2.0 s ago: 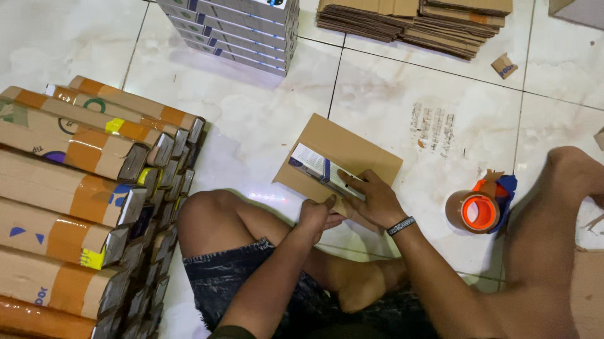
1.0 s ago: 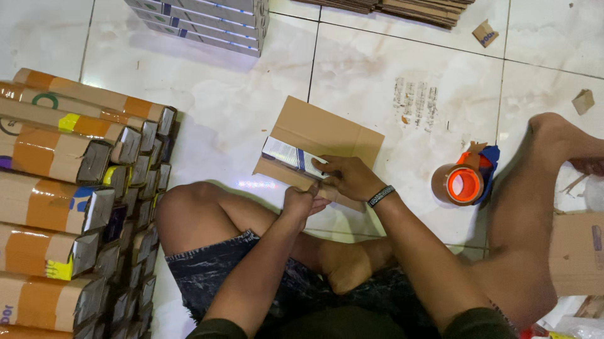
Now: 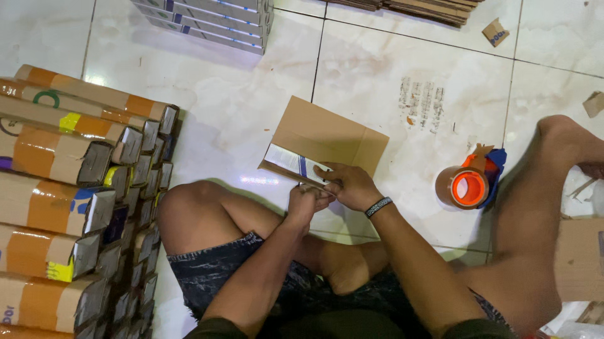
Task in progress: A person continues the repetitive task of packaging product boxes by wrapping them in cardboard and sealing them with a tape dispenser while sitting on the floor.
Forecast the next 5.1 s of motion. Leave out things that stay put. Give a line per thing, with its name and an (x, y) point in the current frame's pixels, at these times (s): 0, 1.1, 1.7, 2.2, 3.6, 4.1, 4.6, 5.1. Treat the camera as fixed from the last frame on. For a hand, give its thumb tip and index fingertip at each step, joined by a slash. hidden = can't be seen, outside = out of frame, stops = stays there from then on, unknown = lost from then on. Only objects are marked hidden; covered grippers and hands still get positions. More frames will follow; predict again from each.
white and blue product box: (302, 167) (319, 161) (334, 139) hidden hidden hidden hidden hidden
cardboard wrapping sheet: (328, 146) (328, 143) (335, 136) (336, 134) (339, 165) (333, 157) (334, 154) (312, 154)
orange and blue tape dispenser: (467, 183) (467, 183) (467, 183) (467, 183) (404, 175) (376, 178) (371, 156) (355, 127)
left hand: (325, 193)/(325, 196) (323, 168)/(319, 150) (337, 151)/(329, 140) (326, 159)/(331, 127) (340, 182)/(334, 164) (351, 175)/(353, 128) (346, 170)/(344, 147) (333, 153)/(328, 145)
right hand: (326, 193)/(315, 178) (334, 185)/(327, 160) (335, 181)/(347, 149) (341, 164)/(363, 132) (402, 189)/(417, 156) (373, 199)/(375, 171) (372, 185)/(369, 153) (349, 138)/(351, 116)

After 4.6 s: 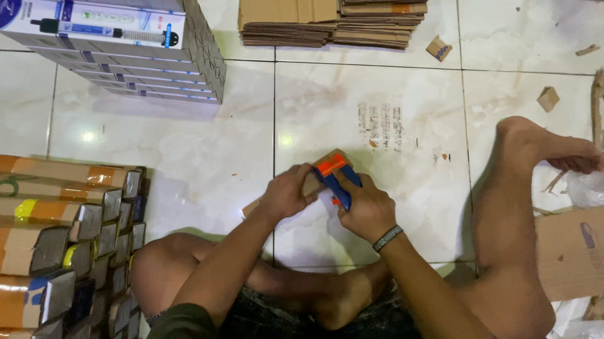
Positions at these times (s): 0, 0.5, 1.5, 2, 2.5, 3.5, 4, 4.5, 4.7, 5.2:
cardboard wrapping sheet: (304, 186) (285, 188) (292, 154) (311, 171) (310, 168) (298, 204) (295, 205) (289, 191) (283, 186) (304, 208)
orange and blue tape dispenser: (340, 183) (317, 158) (335, 177) (356, 207) (413, 269) (427, 226) (346, 185) (332, 185) (325, 168) (354, 212)
left hand: (318, 200)/(312, 177) (306, 184)/(299, 177) (304, 164)/(298, 140) (355, 174)/(341, 162) (352, 185)/(353, 153) (322, 219)/(310, 184) (321, 214)/(310, 197) (316, 192)/(312, 172) (315, 203)/(301, 162) (336, 223)/(318, 197)
right hand: (342, 213)/(336, 181) (311, 172)/(312, 149) (336, 201)/(329, 186) (355, 222)/(354, 202) (414, 264)/(403, 233) (446, 229)/(442, 223) (339, 214)/(340, 189) (330, 208)/(328, 179) (323, 191)/(322, 164) (355, 240)/(353, 212)

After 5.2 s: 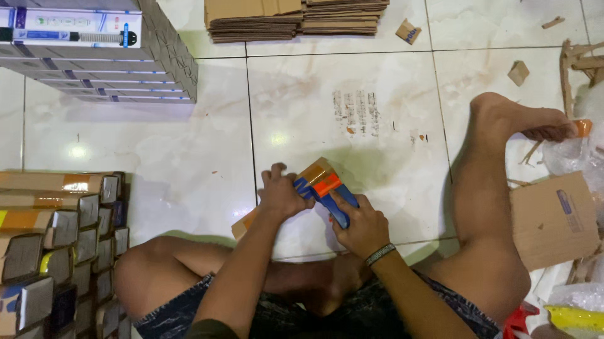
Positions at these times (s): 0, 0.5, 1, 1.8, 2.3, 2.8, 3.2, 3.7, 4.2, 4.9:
cardboard wrapping sheet: (285, 199) (262, 169) (266, 158) (263, 162) (291, 175) (134, 178) outside outside stops
orange and blue tape dispenser: (335, 199) (300, 147) (304, 155) (398, 181) (402, 184) stops
cardboard wrapping sheet: hidden hidden hidden hidden outside outside outside outside outside (258, 130)
left hand: (319, 212)/(300, 188) (287, 181)/(273, 153) (279, 165)/(277, 133) (311, 151)/(276, 134) (274, 126)/(278, 119) (164, 280)/(180, 254) (223, 271)/(215, 254) (272, 238)/(263, 220) (293, 212)/(295, 206) (306, 224)/(281, 187)
right hand: (337, 225)/(334, 199) (304, 179)/(303, 155) (310, 184)/(301, 164) (400, 180)/(406, 160) (335, 231)/(343, 180) (167, 292)/(158, 214) outside (150, 275)/(134, 226) (300, 44)/(302, 4) (272, 192)/(265, 173)

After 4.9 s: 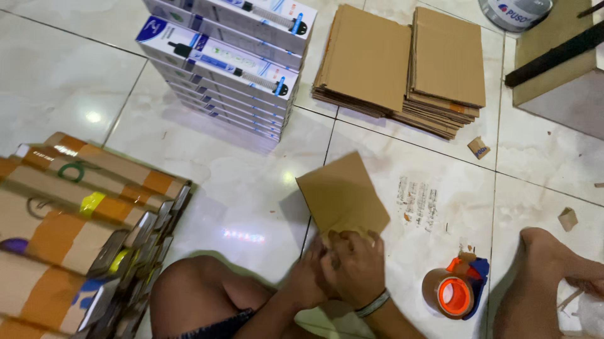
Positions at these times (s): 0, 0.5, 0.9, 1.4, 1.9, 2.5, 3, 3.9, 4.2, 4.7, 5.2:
white and blue product box: (217, 58) (215, 63) (224, 81) (320, 254) (314, 259) (310, 252) (311, 252) (305, 251) (311, 256) (331, 261) hidden
cardboard wrapping sheet: (343, 198) (311, 241) (320, 237) (334, 235) (332, 245) (334, 237) (337, 238) (342, 239) (342, 243) (337, 249) (341, 247)
left hand: (344, 296)/(327, 248) (307, 249)/(304, 242) (313, 259)/(305, 261) (311, 269)/(304, 273) (312, 272)/(305, 278) (311, 269)/(305, 276) (313, 269)/(306, 277) (322, 255)/(316, 265) (324, 296)/(328, 261) (332, 270)/(320, 259) (337, 288)/(329, 251)
right hand: (329, 257)/(331, 236) (269, 139)/(269, 98) (282, 132)/(278, 109) (348, 293)/(349, 262) (334, 286)/(327, 262) (330, 279)/(322, 261) (329, 279)/(323, 262) (325, 283)/(318, 266) (327, 285)/(324, 272) (335, 286)/(335, 266) (335, 265)/(342, 250)

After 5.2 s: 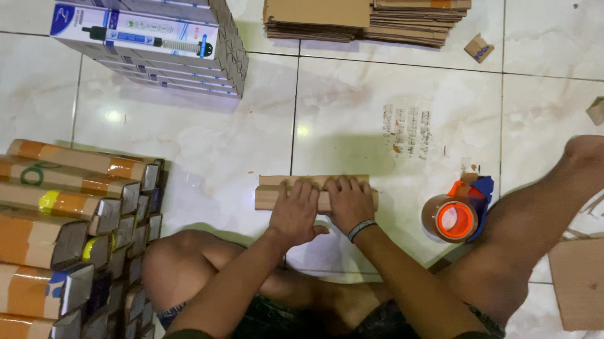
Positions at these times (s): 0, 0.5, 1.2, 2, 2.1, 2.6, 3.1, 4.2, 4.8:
orange and blue tape dispenser: (456, 213) (456, 213) (452, 208) (355, 205) (351, 198) (341, 177) (368, 221) (368, 202) (428, 257)
cardboard wrapping sheet: (318, 195) (320, 182) (309, 199) (307, 205) (307, 205) (302, 184) (318, 205) (313, 179) (336, 186)
left hand: (327, 234)/(314, 200) (315, 206)/(314, 179) (323, 215)/(320, 193) (327, 208)/(318, 196) (328, 209)/(318, 195) (324, 187)/(322, 162) (341, 218)/(325, 191) (329, 198)/(333, 160) (356, 182)/(331, 119)
right hand: (326, 212)/(330, 196) (333, 209)/(330, 173) (448, 216)/(500, 196) (350, 212)/(356, 185) (340, 212)/(346, 190) (339, 202)/(340, 174) (362, 245)/(364, 215) (364, 229)/(356, 211) (437, 261)/(433, 233)

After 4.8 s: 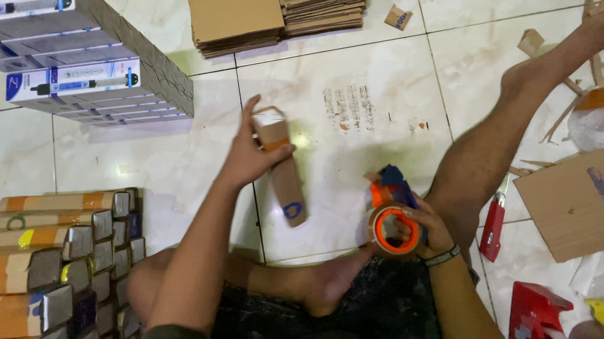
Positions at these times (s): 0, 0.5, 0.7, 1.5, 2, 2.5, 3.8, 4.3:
orange and blue tape dispenser: (395, 218) (394, 213) (396, 213) (322, 189) (318, 184) (328, 193) (367, 200) (388, 172)
cardboard wrapping sheet: (281, 168) (274, 187) (277, 191) (282, 212) (272, 192) (270, 184) (266, 184) (292, 196)
left hand: (296, 159)/(262, 110) (276, 208)/(255, 175) (301, 207)/(286, 176) (313, 210)/(299, 198) (304, 197)/(297, 171) (306, 197)/(288, 172) (310, 191)/(280, 169) (315, 198)/(292, 171)
right hand: (404, 219)/(397, 194) (408, 207)/(399, 201) (410, 211)/(403, 196) (317, 207)/(316, 180) (318, 208)/(312, 180) (327, 223)/(324, 190) (364, 197)/(371, 172) (333, 229)/(362, 175)

